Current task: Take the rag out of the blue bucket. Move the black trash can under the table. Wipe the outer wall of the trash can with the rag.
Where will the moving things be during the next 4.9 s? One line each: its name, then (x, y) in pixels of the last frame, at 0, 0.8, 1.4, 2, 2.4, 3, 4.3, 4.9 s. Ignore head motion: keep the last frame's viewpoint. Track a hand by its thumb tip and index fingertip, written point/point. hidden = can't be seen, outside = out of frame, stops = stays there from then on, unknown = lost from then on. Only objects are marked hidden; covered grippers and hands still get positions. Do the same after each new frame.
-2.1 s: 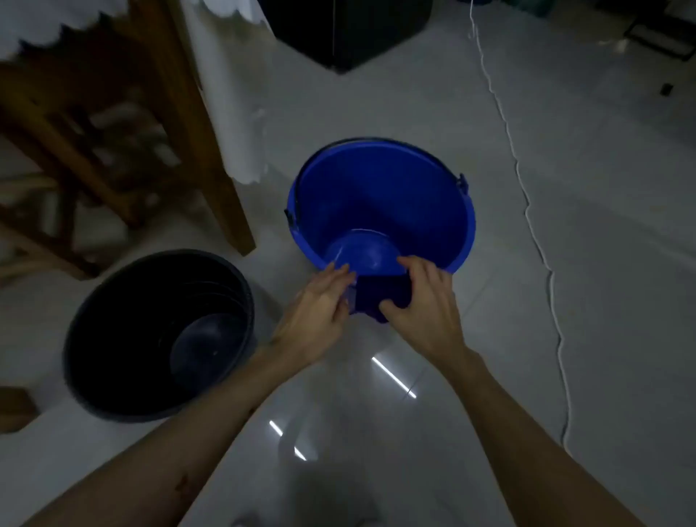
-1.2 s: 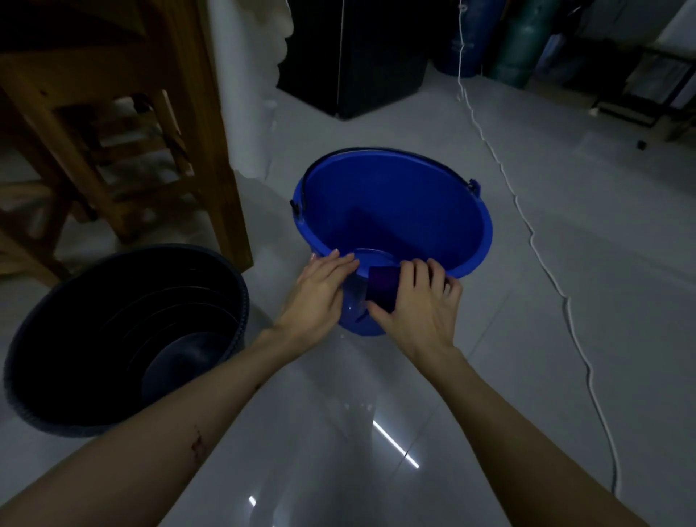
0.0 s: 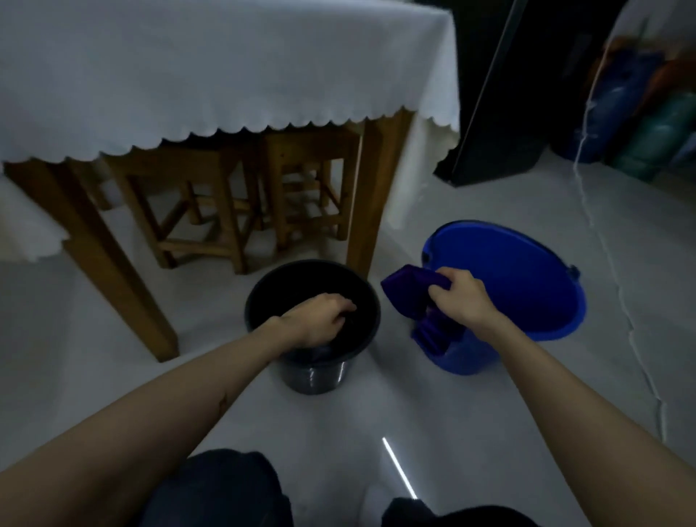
purple rag: (422, 303) (387, 307) (392, 300) (382, 318) (379, 320) (377, 305) (334, 303) (323, 312)
left hand: (345, 317)/(357, 304) (316, 338)/(311, 342) (310, 275)/(316, 281) (308, 283)/(316, 264) (299, 272)/(313, 260) (308, 271)/(319, 264) (318, 280)/(314, 272) (302, 288)/(316, 263)
right hand: (436, 291)/(429, 293) (401, 304)/(391, 297) (405, 303)/(395, 291) (394, 318)/(384, 308) (390, 320)/(380, 309) (389, 307)/(381, 296) (348, 322)/(337, 293) (335, 347)/(319, 308)

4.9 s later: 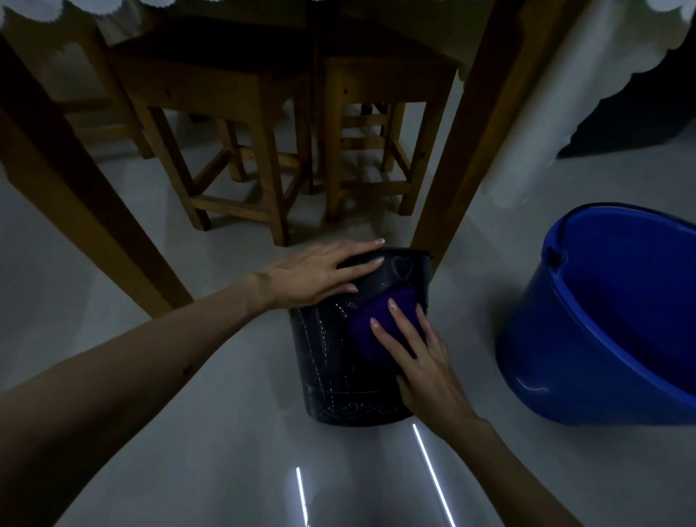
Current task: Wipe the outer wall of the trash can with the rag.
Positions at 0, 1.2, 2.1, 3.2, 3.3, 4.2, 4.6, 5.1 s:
purple rag: (383, 322) (383, 317) (394, 294) (397, 337) (404, 311) (404, 309) (379, 313) (405, 317)
left hand: (356, 284)/(380, 250) (357, 267)/(387, 243) (370, 262)/(394, 242) (374, 254)/(385, 233) (370, 257)/(391, 235) (373, 246)/(379, 240) (370, 260)/(395, 230) (377, 255)/(400, 229)
right hand: (394, 373)/(378, 317) (381, 346)/(379, 315) (399, 316)/(394, 289) (398, 356)/(392, 336) (406, 331)/(404, 308) (406, 328)/(404, 305) (386, 333)/(377, 314) (406, 339)/(403, 318)

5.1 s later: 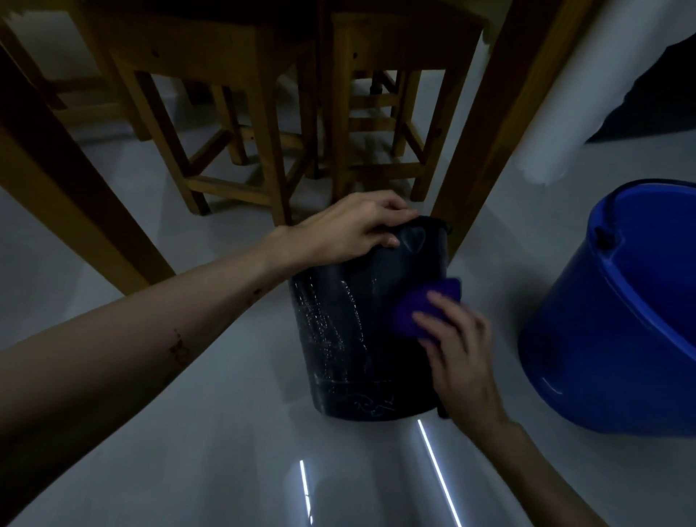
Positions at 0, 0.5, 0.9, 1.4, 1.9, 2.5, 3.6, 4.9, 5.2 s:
purple rag: (425, 308) (386, 354) (393, 374) (427, 277) (390, 381) (441, 267) (434, 319) (473, 277) (400, 298)
black trash can: (371, 318) (379, 320) (364, 312) (366, 315) (385, 320) (370, 317) (380, 312) (393, 324) (396, 323)
left hand: (393, 233)/(420, 203) (409, 237)/(434, 205) (359, 225)/(383, 194) (385, 223)/(411, 201) (423, 231)/(424, 198) (404, 219)/(404, 204) (384, 214)/(394, 213) (404, 226)/(412, 223) (410, 221)/(418, 214)
right hand: (426, 333)/(422, 308) (393, 379)/(378, 362) (399, 394)/(385, 380) (423, 297)/(427, 273) (391, 395)/(373, 383) (436, 287)/(442, 264) (438, 341)/(437, 318) (474, 285)/(482, 265) (398, 320)/(396, 301)

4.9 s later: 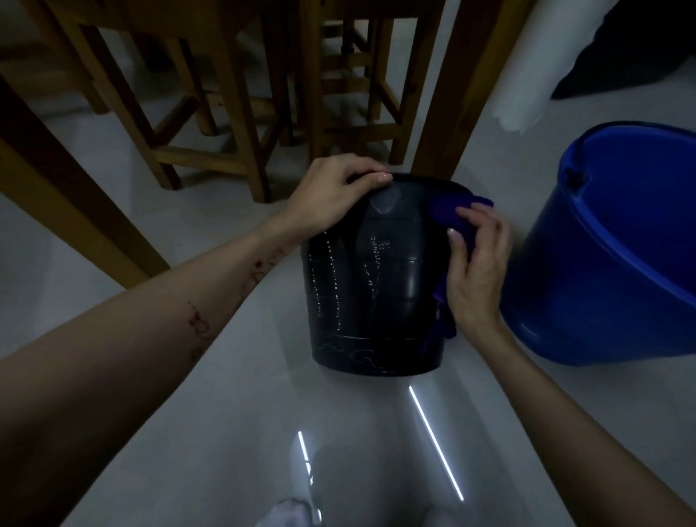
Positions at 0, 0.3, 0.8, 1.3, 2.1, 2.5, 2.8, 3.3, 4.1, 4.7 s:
purple rag: (452, 223) (383, 248) (409, 304) (440, 220) (413, 273) (393, 232) (376, 333) (462, 236) (386, 350) (429, 209)
black trash can: (378, 275) (381, 274) (384, 273) (383, 267) (364, 269) (370, 282) (373, 280) (376, 279) (377, 270) (376, 264)
left hand: (383, 175)/(391, 173) (389, 171)/(396, 165) (412, 162)/(403, 135) (368, 183)/(394, 154) (356, 184)/(376, 155) (365, 192)/(390, 162) (369, 193)/(391, 164) (391, 180)/(393, 144) (389, 186)/(403, 153) (383, 168)/(398, 162)
right hand: (454, 230)/(461, 211) (383, 270)/(380, 252) (412, 321)/(408, 301) (439, 231)/(441, 213) (416, 290)/(415, 269) (396, 249)/(396, 230) (380, 346)/(370, 332) (458, 248)/(463, 231) (382, 368)/(377, 350) (422, 226)/(428, 206)

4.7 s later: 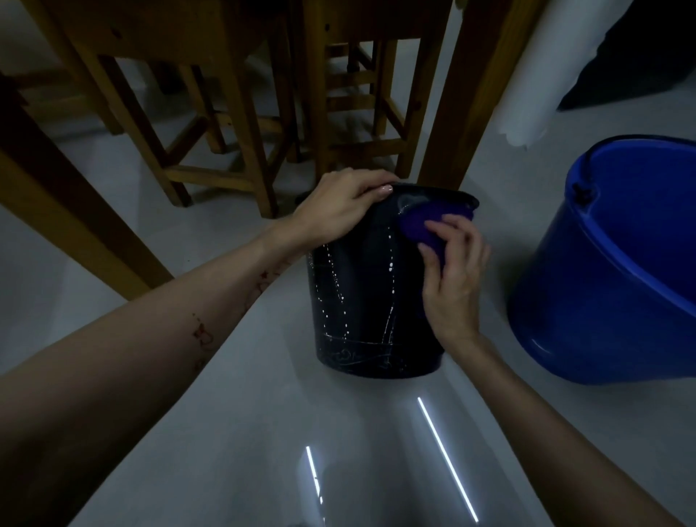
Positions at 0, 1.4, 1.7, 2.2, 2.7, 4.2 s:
purple rag: (433, 226) (409, 255) (397, 359) (449, 234) (397, 332) (464, 264)
black trash can: (381, 281) (392, 280) (391, 280) (386, 290) (383, 288) (392, 292)
left hand: (387, 186)/(402, 180) (382, 179)/(399, 183) (381, 179)/(400, 180) (382, 185)/(395, 195) (376, 179)/(387, 192) (389, 193)/(403, 182)
right hand: (426, 243)/(432, 223) (407, 275)/(403, 255) (406, 377)/(387, 362) (446, 248)/(452, 227) (405, 353)/(396, 335) (463, 274)/(468, 254)

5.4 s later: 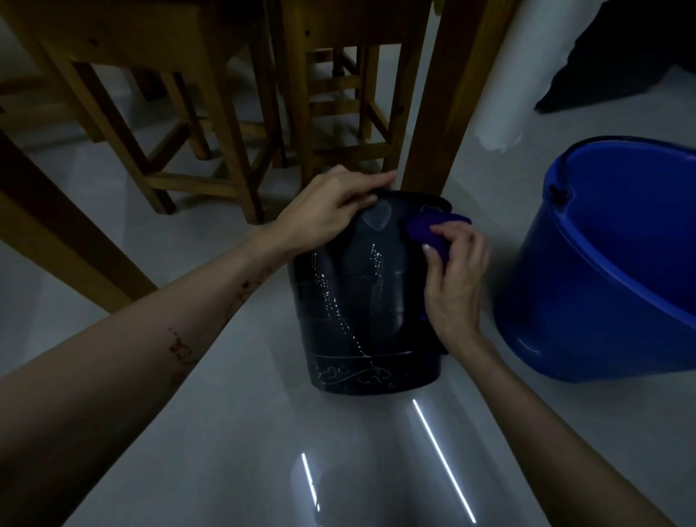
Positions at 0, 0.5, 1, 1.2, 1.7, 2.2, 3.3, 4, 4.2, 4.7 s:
purple rag: (436, 236) (389, 269) (413, 357) (449, 272) (387, 272) (426, 324) (451, 287) (397, 261) (391, 333) (455, 252)
black trash can: (370, 292) (370, 293) (369, 292) (370, 292) (373, 292) (373, 292) (375, 301) (381, 293) (385, 294) (380, 297)
left hand: (368, 196)/(391, 171) (356, 194)/(390, 180) (368, 194)/(400, 178) (379, 196)/(391, 183) (359, 194)/(398, 181) (362, 194)/(399, 181) (399, 194)/(406, 178) (373, 191)/(396, 187) (381, 192)/(397, 185) (376, 198)/(390, 195)
right hand: (430, 244)/(436, 230) (387, 288)/(388, 272) (411, 369)/(408, 351) (447, 279)/(454, 261) (388, 286)/(386, 273) (429, 333)/(426, 317) (455, 282)/(460, 268) (398, 278)/(400, 262) (398, 352)/(392, 336) (459, 250)/(466, 238)

